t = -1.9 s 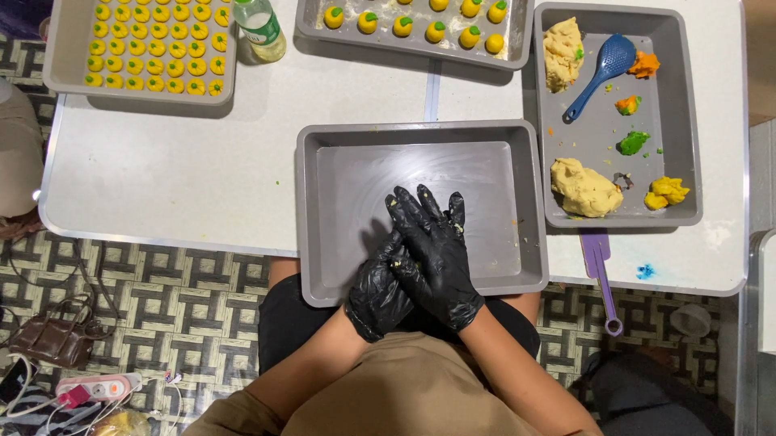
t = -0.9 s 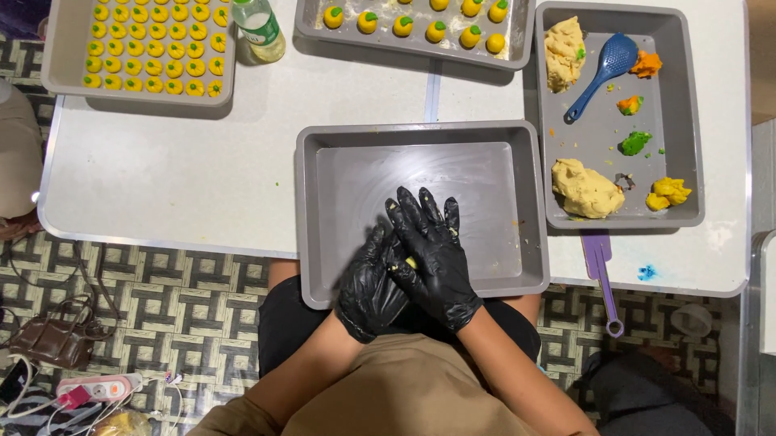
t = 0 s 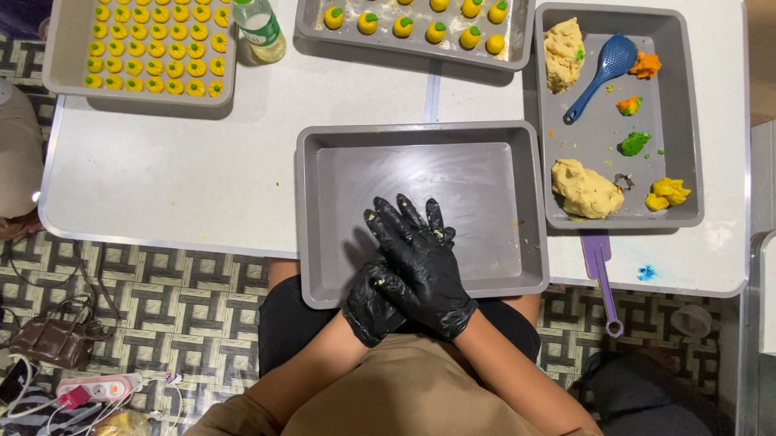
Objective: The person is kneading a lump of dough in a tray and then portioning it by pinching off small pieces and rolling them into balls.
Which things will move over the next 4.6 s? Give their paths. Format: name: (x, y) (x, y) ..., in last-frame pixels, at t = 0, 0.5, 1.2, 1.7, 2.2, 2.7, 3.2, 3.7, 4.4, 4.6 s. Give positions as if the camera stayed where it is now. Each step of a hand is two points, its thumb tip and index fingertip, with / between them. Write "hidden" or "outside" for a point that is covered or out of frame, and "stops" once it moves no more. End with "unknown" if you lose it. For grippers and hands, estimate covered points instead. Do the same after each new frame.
left hand: (374, 224)/(401, 211) (376, 218)/(413, 210) (365, 216)/(413, 207) (337, 254)/(381, 248) (368, 214)/(424, 209) (369, 220)/(426, 216) (370, 220)/(427, 217) (372, 219)/(427, 217) (367, 226)/(418, 214) (361, 223)/(403, 205)
right hand: (365, 281)/(364, 218) (455, 245)/(432, 204) (345, 346)/(325, 283) (344, 323)/(333, 264) (376, 290)/(367, 236) (444, 252)/(437, 208) (438, 252)/(432, 214) (436, 252)/(430, 215) (397, 279)/(397, 253) (395, 264)/(399, 243)

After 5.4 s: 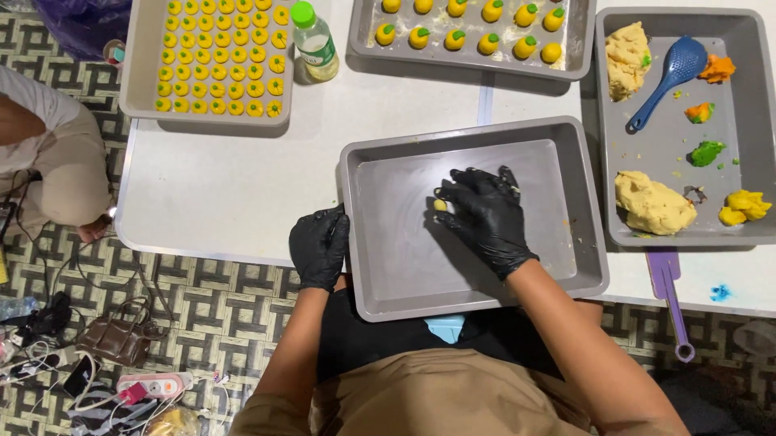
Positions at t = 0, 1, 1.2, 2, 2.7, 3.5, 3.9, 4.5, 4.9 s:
small pale yellow dough ball: (440, 205) (374, 191) stops
left hand: (348, 214)/(345, 216) (341, 208)/(338, 230) stops
right hand: (437, 216)/(441, 193) (374, 218)/(372, 179) (372, 224)/(368, 188) (379, 219)/(370, 182) (378, 212)/(370, 178) (375, 222)/(365, 187) (379, 220)/(372, 182) (380, 222)/(370, 192) (379, 223)/(369, 195)

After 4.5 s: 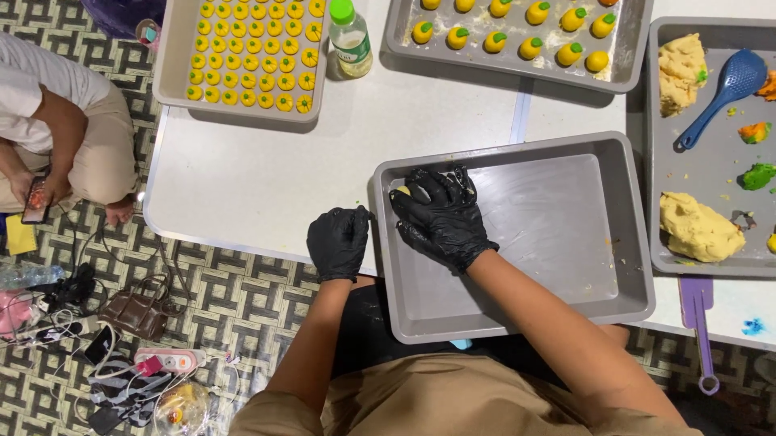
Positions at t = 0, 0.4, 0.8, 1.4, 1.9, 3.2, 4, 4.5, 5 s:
small pale yellow dough ball: (403, 191) (402, 192) (401, 194) (392, 190) hidden (451, 212) (410, 201) (390, 196) (446, 246)
left hand: (363, 207)/(359, 230) (363, 207)/(358, 230) (362, 207)/(358, 231) (360, 207)/(354, 235) (361, 208)/(355, 235) (381, 219)/(377, 179) (397, 207)/(383, 184) stops
right hand: (402, 225)/(394, 194) (401, 226)/(393, 197) (402, 220)/(402, 182) (393, 203)/(396, 176) (391, 208)/(391, 189) (449, 234)/(449, 216) (454, 259)/(443, 246) (397, 208)/(394, 189) (452, 261)/(446, 235)

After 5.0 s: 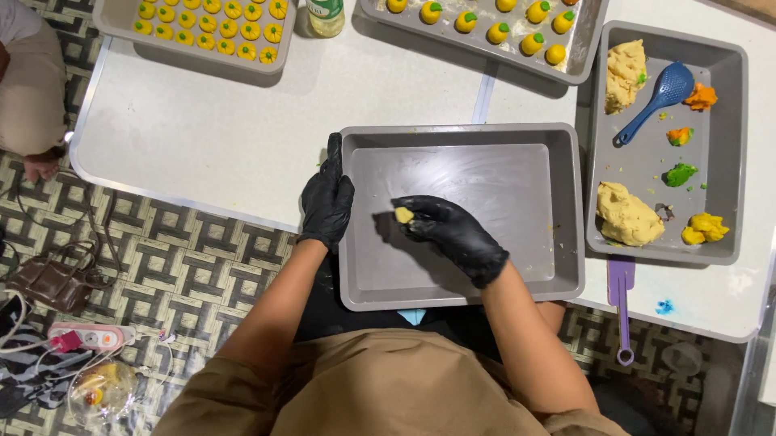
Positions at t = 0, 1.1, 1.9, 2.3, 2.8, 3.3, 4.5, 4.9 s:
small pale yellow dough ball: (403, 214) hidden hidden hidden (458, 254) hidden hidden (445, 260)
left hand: (356, 168)/(342, 145) (442, 245)/(443, 245) (488, 274)/(498, 259) (467, 249)/(476, 237) (428, 213)/(463, 200) (399, 225)/(425, 184) (431, 215)/(459, 214) (433, 221)/(461, 215)
right hand: (407, 228)/(404, 204) (463, 266)/(461, 239) (467, 239)/(456, 228) (487, 239)/(480, 266) (507, 245)/(500, 219) (368, 312)/(358, 252) (445, 243)/(447, 195) (487, 240)/(478, 202)

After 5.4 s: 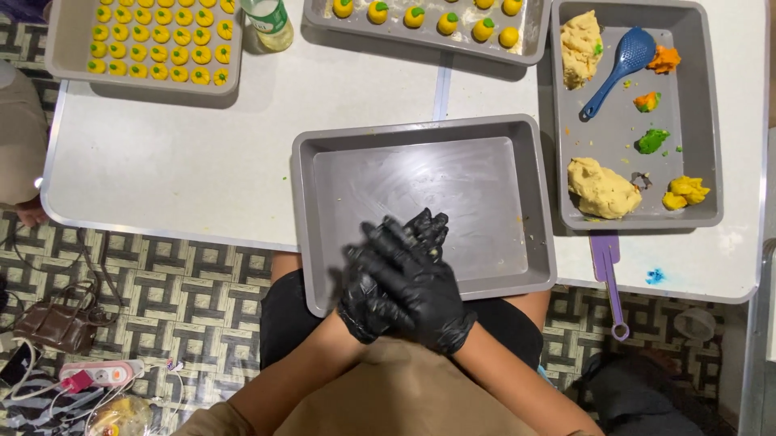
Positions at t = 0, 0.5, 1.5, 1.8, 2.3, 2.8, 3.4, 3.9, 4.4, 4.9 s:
small pale yellow dough ball: (405, 258) (393, 253) hidden hidden hidden hidden (499, 212) (484, 217) (463, 223) (464, 238)
left hand: (392, 212)/(426, 208) (362, 220)/(405, 214) (315, 236)/(289, 203) (313, 229)/(289, 194) (317, 221)/(296, 184) (317, 218)/(299, 185) (319, 216)/(302, 192) (319, 216)/(300, 190) (373, 209)/(374, 174) (466, 229)/(469, 212)
right hand: (357, 305)/(348, 255) (395, 267)/(393, 242) (331, 243)/(329, 228) (416, 258)/(409, 245) (488, 243)/(488, 233) (420, 231)/(416, 217) (499, 215)/(499, 203) (426, 257)/(422, 246) (478, 230)/(470, 196) (470, 242)/(484, 211)

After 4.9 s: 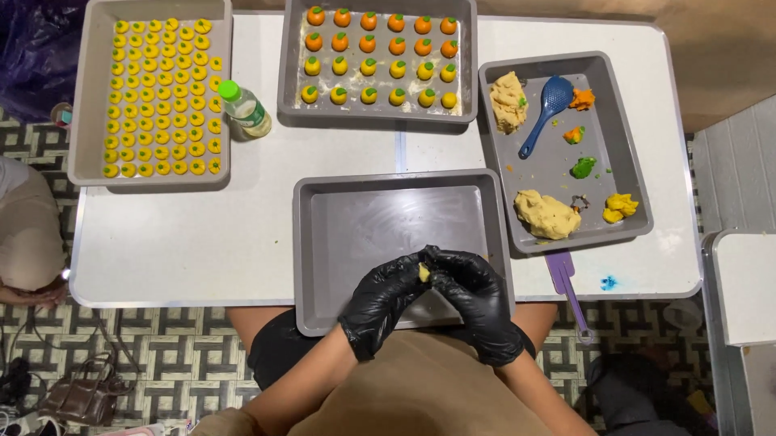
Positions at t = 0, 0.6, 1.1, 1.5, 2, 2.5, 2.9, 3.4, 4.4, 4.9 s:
small pale yellow dough ball: (423, 272) (411, 283) (438, 282) (433, 286) (426, 291) (441, 285) (428, 292) (413, 294) (386, 307) hidden
left hand: (422, 266)/(426, 250) (405, 285)/(415, 265) (378, 272)/(410, 265) (360, 276)/(397, 258) (388, 293)/(423, 283) (383, 284)/(418, 275) (384, 282)/(416, 272) (367, 266)/(396, 245) (333, 314)/(336, 262) (341, 331)/(341, 279)
right hand: (427, 275)/(436, 249) (446, 275)/(443, 257) (436, 279)/(433, 260) (420, 315)/(415, 302) (438, 296)/(432, 284) (447, 284)/(448, 271) (436, 292)/(434, 276) (424, 298)/(418, 282) (402, 299)/(393, 272) (346, 343)/(332, 296)

